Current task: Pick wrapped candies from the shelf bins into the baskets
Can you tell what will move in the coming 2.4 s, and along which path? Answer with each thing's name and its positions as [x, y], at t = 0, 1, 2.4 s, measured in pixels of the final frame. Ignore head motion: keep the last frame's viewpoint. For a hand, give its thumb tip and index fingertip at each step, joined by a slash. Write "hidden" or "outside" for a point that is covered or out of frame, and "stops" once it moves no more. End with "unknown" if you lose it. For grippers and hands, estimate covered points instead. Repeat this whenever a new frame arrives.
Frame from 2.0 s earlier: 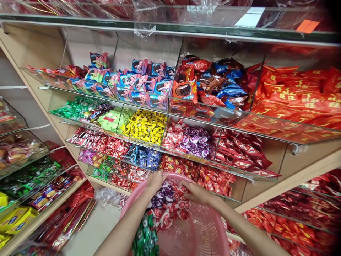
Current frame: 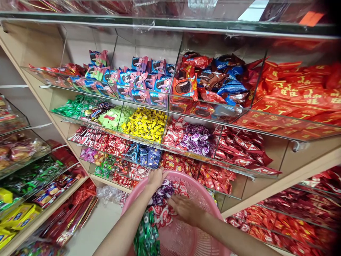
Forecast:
right hand: [174, 214]/[168, 205] [167, 141]/[171, 129] [169, 137]/[169, 135]

